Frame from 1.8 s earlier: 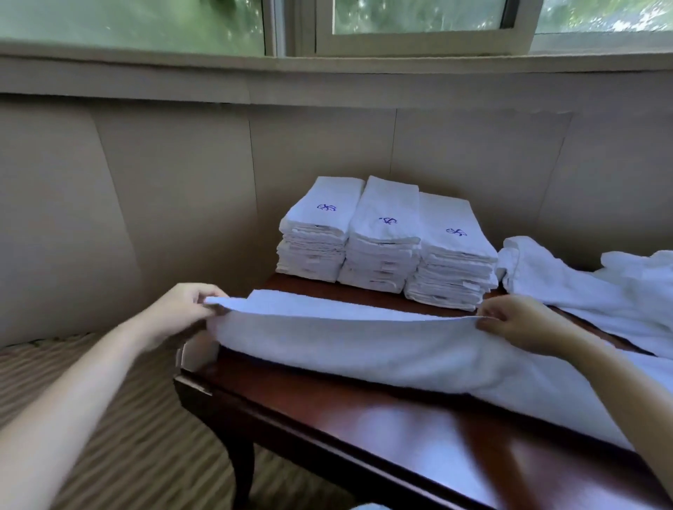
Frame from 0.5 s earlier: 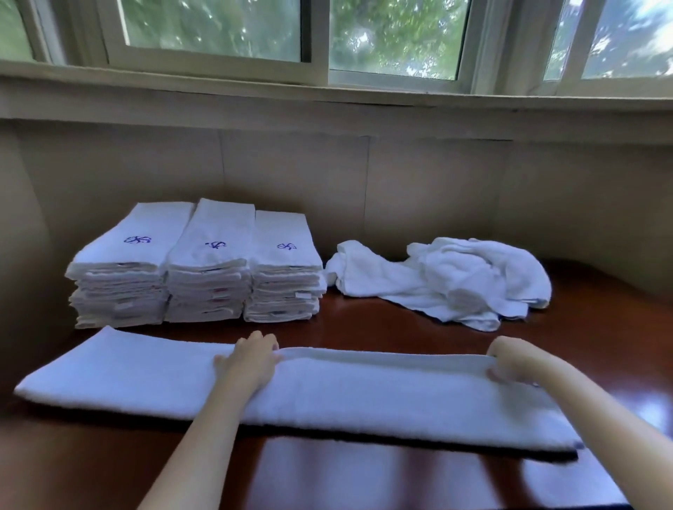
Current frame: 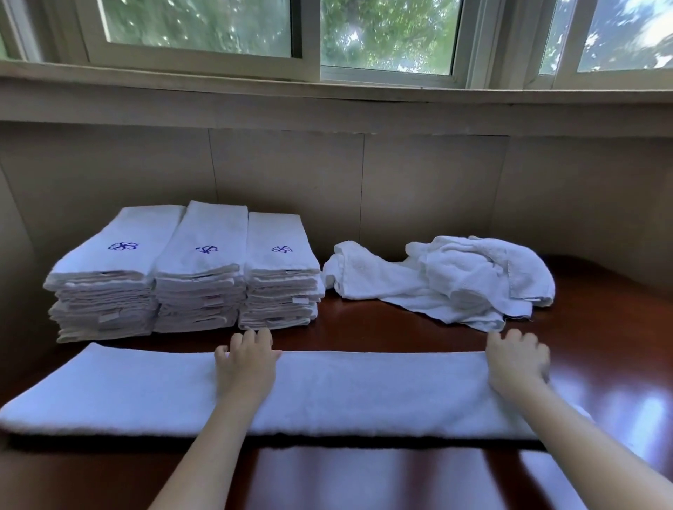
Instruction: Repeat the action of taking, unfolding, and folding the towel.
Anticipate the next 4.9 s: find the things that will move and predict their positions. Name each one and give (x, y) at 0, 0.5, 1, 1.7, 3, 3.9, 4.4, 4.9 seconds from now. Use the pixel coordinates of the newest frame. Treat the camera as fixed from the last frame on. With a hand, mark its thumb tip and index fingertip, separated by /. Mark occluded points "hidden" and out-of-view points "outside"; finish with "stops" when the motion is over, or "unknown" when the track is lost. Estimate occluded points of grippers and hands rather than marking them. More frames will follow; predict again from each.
white towel with red flower emblem: (300, 393) (303, 397) (303, 419) (298, 411) (337, 401) (417, 392) (434, 392) (422, 391)
left hand: (277, 345)/(266, 341) (283, 358)/(284, 353) (274, 390)/(260, 381) (273, 359)/(258, 354) (108, 374)/(84, 374) (340, 374)/(304, 348) (361, 373)/(317, 353) (357, 374)/(315, 364)
right hand: (501, 356)/(498, 339) (373, 372)/(379, 357) (363, 378)/(355, 366) (347, 362)/(339, 354) (246, 379)/(250, 371) (501, 373)/(501, 377) (555, 387)/(537, 377) (527, 363)/(524, 330)

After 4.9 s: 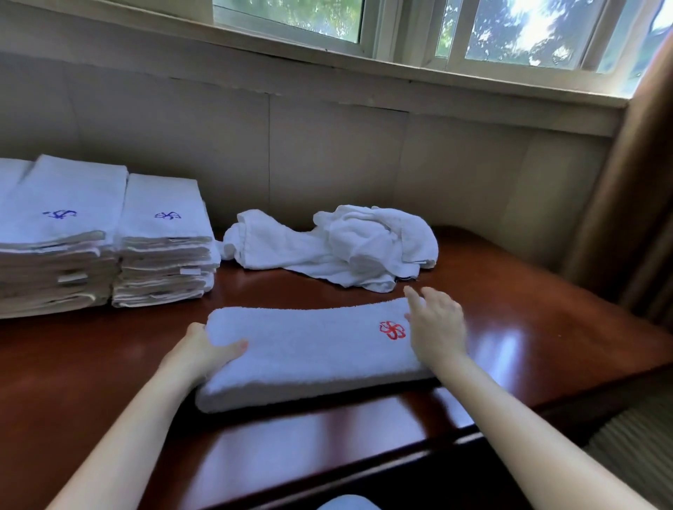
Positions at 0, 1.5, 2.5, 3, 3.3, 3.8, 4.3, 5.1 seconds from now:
white towel with red flower emblem: (316, 349) (301, 358) (131, 193) outside (1, 213) outside outside outside
left hand: (250, 340)/(208, 336) (268, 355)/(250, 324) outside outside outside outside (30, 254)/(71, 238) (323, 280)/(329, 277)
right hand: (406, 314)/(405, 286) (303, 330)/(324, 302) (107, 121)/(90, 55) outside (3, 197)/(5, 197) outside (177, 255)/(165, 227) (366, 260)/(361, 252)

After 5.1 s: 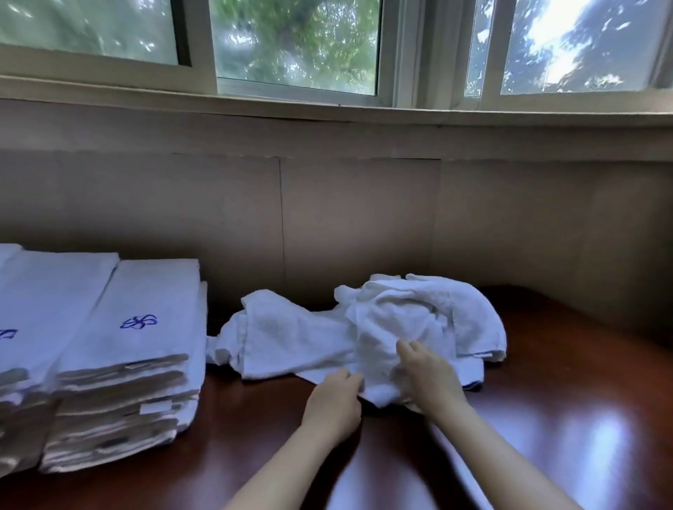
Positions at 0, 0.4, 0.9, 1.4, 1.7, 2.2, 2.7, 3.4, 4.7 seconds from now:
white towel with red flower emblem: (352, 368) (373, 369) (318, 479) outside outside outside outside outside outside
crumpled bunch of white towels: (400, 328) (405, 323) (411, 375) (392, 382) (391, 394) (372, 370) (393, 391) (400, 380) (512, 379)
left hand: (348, 393)/(358, 385) (378, 409)/(349, 355) outside outside outside outside outside outside outside
right hand: (408, 361)/(400, 349) (383, 396)/(390, 406) outside outside/(416, 439) (365, 478)/(373, 439) (410, 372)/(393, 348) (439, 404)/(429, 357) (468, 361)/(465, 345) outside

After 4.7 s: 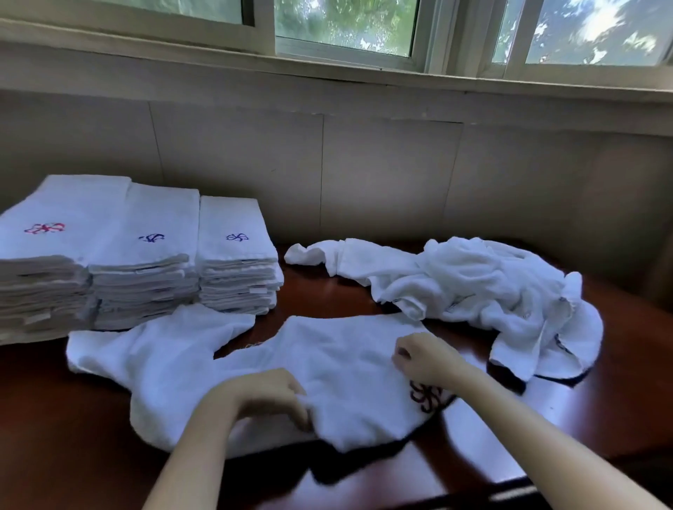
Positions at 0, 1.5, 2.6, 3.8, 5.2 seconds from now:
white towel with red flower emblem: (279, 379) (231, 290) (256, 459) (230, 431) (244, 433)
left hand: (310, 429)/(297, 422) outside/(24, 181) (123, 402)/(115, 423) (47, 404)/(58, 358) outside
right hand: (393, 351)/(400, 360) (411, 197)/(400, 189) (397, 377)/(390, 382) (388, 353)/(383, 347) (334, 380)/(327, 383)

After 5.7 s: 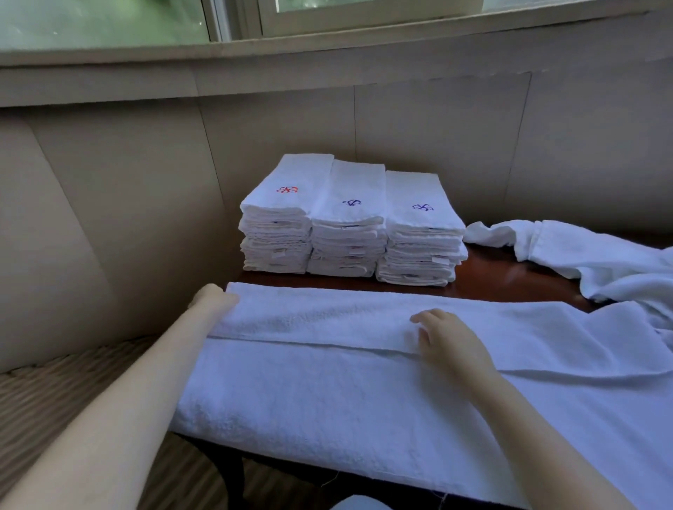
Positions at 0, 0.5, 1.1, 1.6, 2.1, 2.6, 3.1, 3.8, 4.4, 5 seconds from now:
white towel with red flower emblem: (410, 384) (382, 377) (411, 387) (430, 380) (450, 384) (443, 383) (446, 383) (393, 372) (406, 384) (414, 381)
left hand: (230, 299)/(223, 302) (232, 274)/(227, 282) (448, 322)/(422, 304) (449, 324)/(447, 305) (529, 343)/(519, 318) (528, 342)/(520, 319) (531, 342)/(512, 312) (441, 311)/(422, 294) (485, 386)/(519, 373) (668, 467)/(670, 410)
right hand: (423, 325)/(409, 310) (367, 328)/(365, 333) (501, 337)/(513, 330) (650, 377)/(656, 404) (655, 305)/(656, 341) (662, 315)/(667, 320) outside/(668, 353) outside outside outside

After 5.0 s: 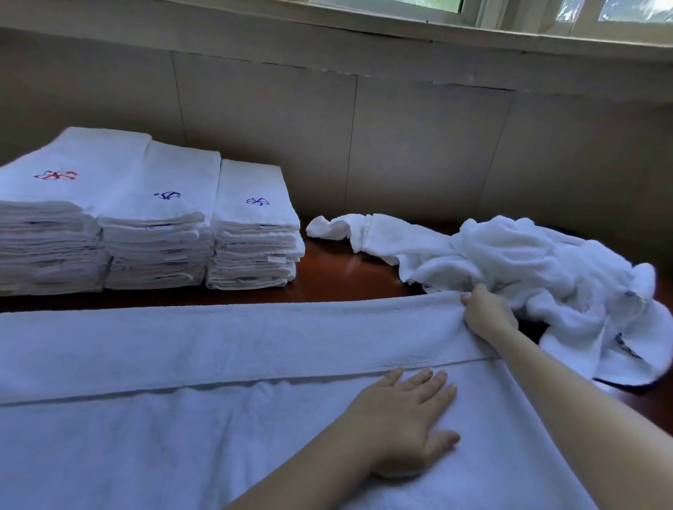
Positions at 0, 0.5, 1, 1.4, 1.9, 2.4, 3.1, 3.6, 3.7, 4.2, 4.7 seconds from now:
white towel with red flower emblem: (252, 400) (258, 396) (267, 402) (256, 406) (231, 431) (232, 350) (254, 341) (281, 370) (276, 369) (305, 372) (306, 374)
left hand: (453, 427)/(454, 375) (343, 346)/(337, 317) (250, 320)/(234, 295) outside outside outside (212, 305)/(204, 306) (243, 333)/(249, 309) (242, 331)/(246, 306) (165, 319)/(115, 300) (124, 314)/(115, 295)
right hand: (469, 293)/(476, 301) (390, 323)/(395, 308) (305, 338)/(303, 312) (368, 315)/(384, 305) outside/(109, 485) (263, 302)/(273, 311) (322, 299)/(339, 299) (503, 366)/(516, 371) (506, 357)/(528, 366) (263, 344)/(279, 321) (284, 320)/(284, 313)

